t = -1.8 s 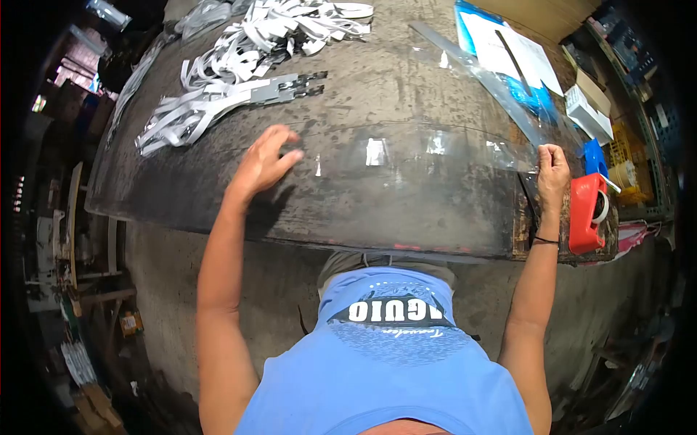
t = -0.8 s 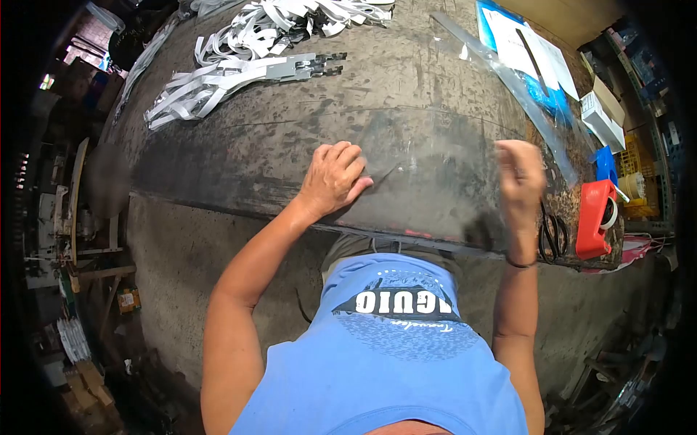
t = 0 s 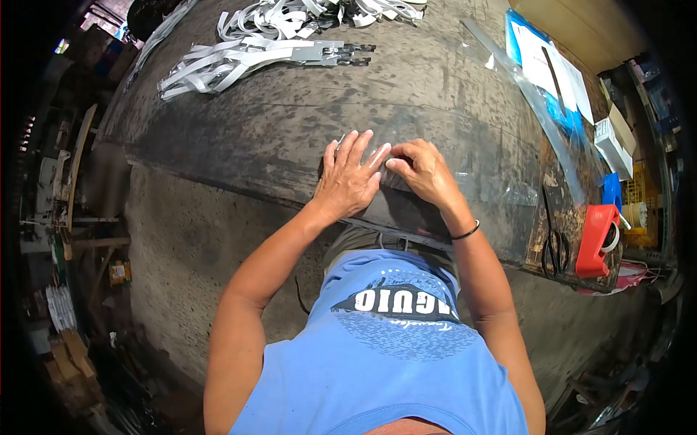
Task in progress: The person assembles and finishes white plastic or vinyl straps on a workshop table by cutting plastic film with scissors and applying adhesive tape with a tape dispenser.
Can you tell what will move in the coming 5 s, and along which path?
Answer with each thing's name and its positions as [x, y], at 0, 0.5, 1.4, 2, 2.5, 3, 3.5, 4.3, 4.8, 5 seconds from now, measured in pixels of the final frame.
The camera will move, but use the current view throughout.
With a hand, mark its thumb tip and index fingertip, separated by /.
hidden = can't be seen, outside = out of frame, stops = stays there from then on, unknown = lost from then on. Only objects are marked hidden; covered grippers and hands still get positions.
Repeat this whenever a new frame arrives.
clear plastic sleeve: [446, 179] [441, 172] [451, 177] [426, 179] [413, 149] stops
left hand: [379, 177]/[386, 147] [379, 173]/[378, 152] [391, 133]/[394, 151] [317, 102]/[334, 111] [220, 90]/[240, 90] [491, 240]/[499, 222] [528, 275]/[531, 270] [571, 292]/[565, 268] [523, 313]/[516, 301] [521, 307]/[512, 299]
right hand: [394, 162]/[397, 156] [404, 143]/[399, 146] [403, 152]/[402, 139] [468, 186]/[470, 181] [567, 282]/[568, 278] [552, 295]/[547, 283] [540, 286]/[539, 272] [576, 323]/[583, 280] [595, 281]/[595, 271] [614, 264]/[611, 258]

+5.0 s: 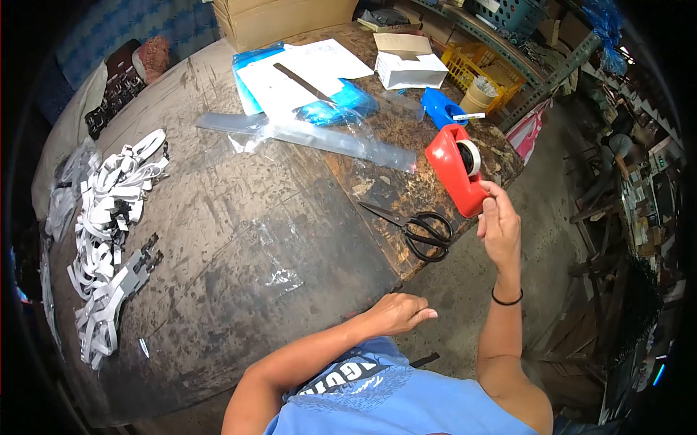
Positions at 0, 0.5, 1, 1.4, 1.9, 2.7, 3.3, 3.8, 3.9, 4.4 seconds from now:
clear plastic sleeve: hidden [384, 143] [379, 111] outside [111, 59] [247, 300] [251, 318] [283, 298] [280, 298] [270, 299]
left hand: [432, 316]/[421, 313] [425, 320]/[424, 312] [426, 317]/[428, 309] [279, 224]/[284, 219] [176, 130]/[179, 56] [200, 351]/[198, 351] [307, 255]/[300, 239] [348, 233]/[346, 238] [348, 233]/[346, 238] [341, 242]/[333, 239]
right hand: [485, 198]/[479, 190] [410, 106]/[410, 98] [394, 38]/[394, 42] outside unknown

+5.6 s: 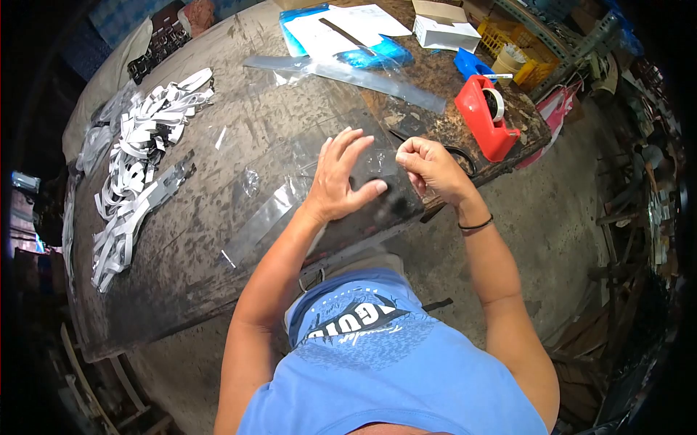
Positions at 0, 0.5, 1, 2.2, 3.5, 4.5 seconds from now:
clear plastic sleeve: [290, 196] [290, 197] [289, 204] [300, 210] [318, 223] [320, 209]
black scissors: [441, 154] [441, 154] [441, 154] [441, 154] [435, 155] [416, 191]
left hand: [376, 173]/[370, 142] [386, 151]/[380, 155] [381, 148]/[379, 160] [392, 165]/[372, 145] [367, 143]/[365, 149] [392, 149]/[384, 159]
right hand: [400, 155]/[400, 161] [395, 156]/[399, 154] [393, 155]/[396, 155] [449, 120]/[451, 121] [453, 165]/[455, 135] [403, 211]/[410, 182]

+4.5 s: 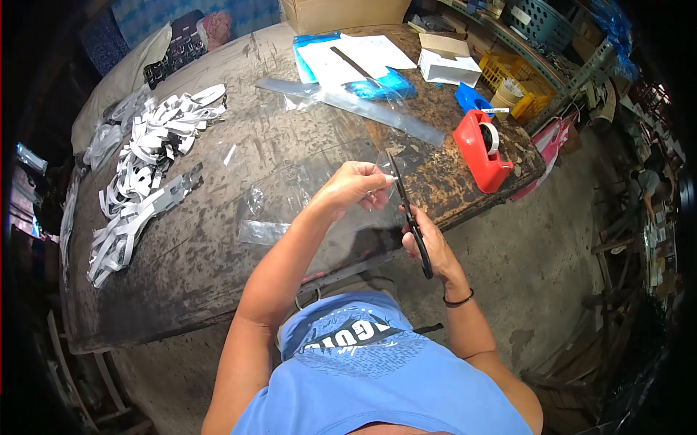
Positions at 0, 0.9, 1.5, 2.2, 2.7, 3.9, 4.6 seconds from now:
clear plastic sleeve: [321, 231] [322, 229] [323, 229] [327, 230] [318, 241] [225, 229] [232, 223]
black scissors: [411, 217] [411, 217] [412, 217] [436, 179] hidden [443, 177] [443, 177]
left hand: [391, 178]/[383, 187] [385, 165]/[387, 181] [389, 163]/[389, 181] [387, 165]/[388, 180] [380, 213]/[387, 219] [168, 272]/[166, 250] [147, 153]/[141, 159]
right hand: [399, 236]/[406, 210] [403, 237]/[408, 210] [403, 236]/[409, 211] [438, 194]/[450, 173] [401, 169]/[400, 168] [321, 188]/[318, 183] [350, 161]/[353, 162]

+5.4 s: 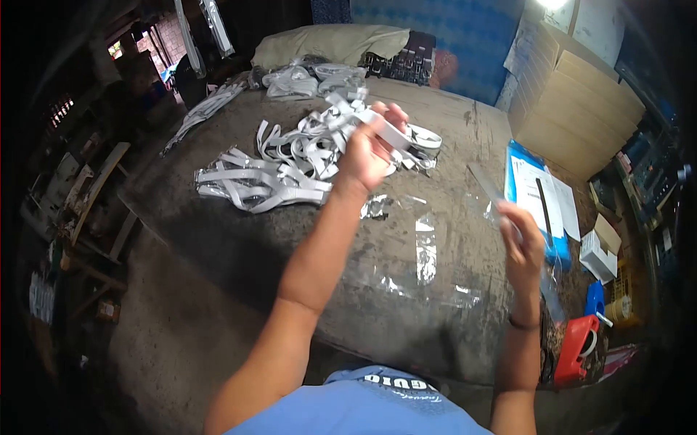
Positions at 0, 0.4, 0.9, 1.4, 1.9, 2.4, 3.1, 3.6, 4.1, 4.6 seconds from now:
clear plastic sleeve: [390, 286] [390, 286] [390, 286] [390, 286] [390, 286] [390, 286] [390, 286] [395, 271] [387, 267] [371, 278]
white Y-shaped suspenders: [370, 120] [398, 187] [420, 250] [415, 323] [397, 307] [402, 311] [447, 325] [460, 331] [459, 331] [447, 329]
left hand: [378, 116]/[385, 108] [388, 170]/[422, 172] [311, 179]/[331, 160] [305, 280]/[308, 271] [300, 286]/[286, 275] [279, 282]/[301, 283] [402, 341]/[403, 335] [459, 291]/[462, 272] [455, 292]/[458, 278] [406, 283]/[401, 286]
right hand: [501, 226]/[502, 211] [439, 228]/[444, 224] [513, 292]/[513, 295] [507, 351]/[514, 349] [461, 343]/[470, 327] [491, 345]/[490, 334] [403, 349]/[408, 328] [488, 345]/[489, 334] [503, 340]/[505, 328] [476, 321]/[473, 310]

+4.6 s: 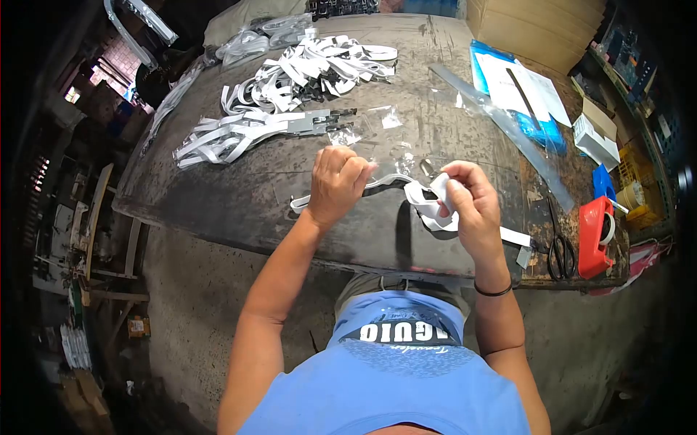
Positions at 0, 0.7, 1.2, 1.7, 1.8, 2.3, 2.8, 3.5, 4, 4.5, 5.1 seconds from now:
clear plastic sleeve: [343, 179] [347, 184] [342, 191] [341, 192] [341, 191] [342, 195] [344, 198] [342, 200] [333, 186] [320, 206] [346, 214]
white Y-shaped suspenders: [423, 198] [418, 204] [423, 210] [423, 214] [423, 213] [422, 210] [419, 203] [409, 208] [395, 187] [384, 197] [406, 201]
left hand: [371, 166]/[363, 167] [376, 181]/[371, 183] [390, 196]/[381, 191] [394, 209]/[395, 195] [395, 210]/[396, 205] [375, 204]/[374, 206] [356, 203]/[354, 206] [368, 203]/[364, 204] [290, 214]/[285, 209] [294, 229]/[286, 176] [345, 222]/[340, 222]
right hand: [453, 182]/[446, 171] [428, 187]/[418, 183] [421, 190]/[412, 181] [413, 193]/[411, 178] [410, 193]/[408, 179] [410, 196]/[407, 186] [402, 196]/[406, 188] [384, 200]/[387, 191] [419, 175]/[420, 171] [394, 190]/[398, 188] [399, 204]/[406, 198]

